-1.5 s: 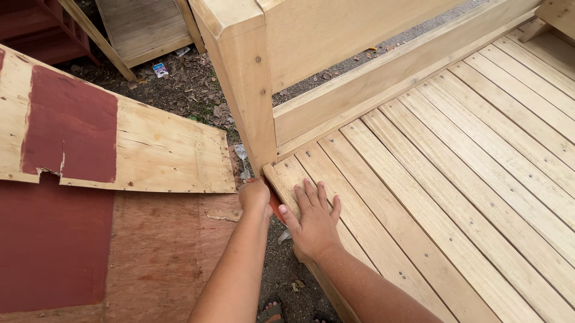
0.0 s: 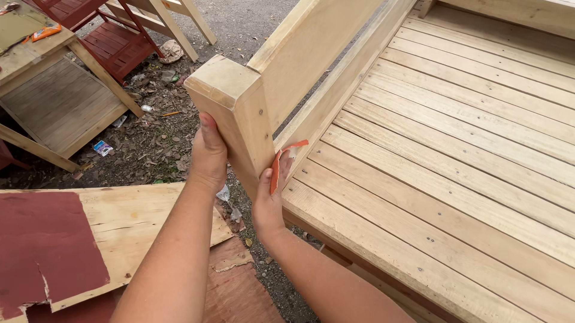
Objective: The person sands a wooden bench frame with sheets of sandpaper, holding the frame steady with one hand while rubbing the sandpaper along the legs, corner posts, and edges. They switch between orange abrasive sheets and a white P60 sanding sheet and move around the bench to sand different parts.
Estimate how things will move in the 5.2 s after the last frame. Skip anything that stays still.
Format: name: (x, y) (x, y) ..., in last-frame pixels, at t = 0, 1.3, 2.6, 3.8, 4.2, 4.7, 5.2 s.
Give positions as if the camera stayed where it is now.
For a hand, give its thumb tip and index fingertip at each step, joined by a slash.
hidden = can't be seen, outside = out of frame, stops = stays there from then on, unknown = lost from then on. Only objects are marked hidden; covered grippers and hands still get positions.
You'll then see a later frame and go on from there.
orange sandpaper sheet with white backing: (284, 162) (331, 181) (291, 185) (294, 181) (294, 174) (292, 175) (292, 179)
left hand: (202, 117)/(233, 112) (201, 127)/(229, 110) (197, 126)/(221, 105) (207, 118)/(242, 111) (207, 117)/(241, 113) (201, 122)/(235, 117) (203, 123)/(238, 118)
right hand: (270, 167)/(288, 152) (342, 178)/(335, 171) (280, 196)/(288, 190) (278, 200)/(283, 183) (281, 192)/(283, 171) (280, 193)/(279, 197) (279, 198)/(278, 194)

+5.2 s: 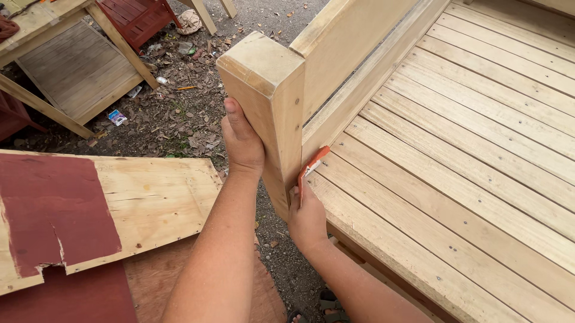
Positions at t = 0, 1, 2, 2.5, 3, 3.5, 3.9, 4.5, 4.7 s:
orange sandpaper sheet with white backing: (310, 169) (327, 128) (323, 127) (319, 132) (316, 132) (316, 129) (325, 117) (318, 107) (317, 122)
right hand: (295, 187)/(294, 182) (307, 142)/(322, 121) (306, 136)/(296, 138) (307, 139)/(301, 138) (310, 137)/(303, 131) (306, 140)/(298, 132) (296, 138)/(318, 108) (292, 150)/(303, 116) (291, 150)/(298, 117)

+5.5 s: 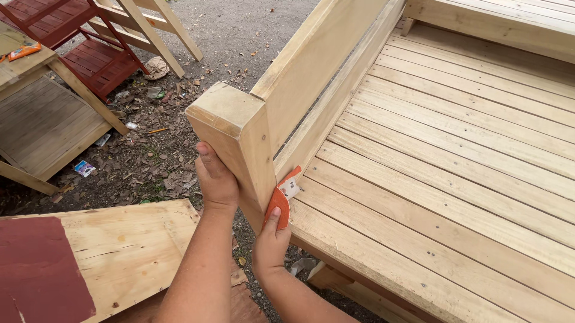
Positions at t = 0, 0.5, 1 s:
orange sandpaper sheet with white backing: (282, 196) (282, 195) (242, 278)
left hand: (201, 149)/(233, 141) (197, 144)/(230, 136) (246, 282)/(249, 253)
right hand: (279, 199)/(275, 193) (275, 203)/(278, 187) (257, 285)/(252, 277)

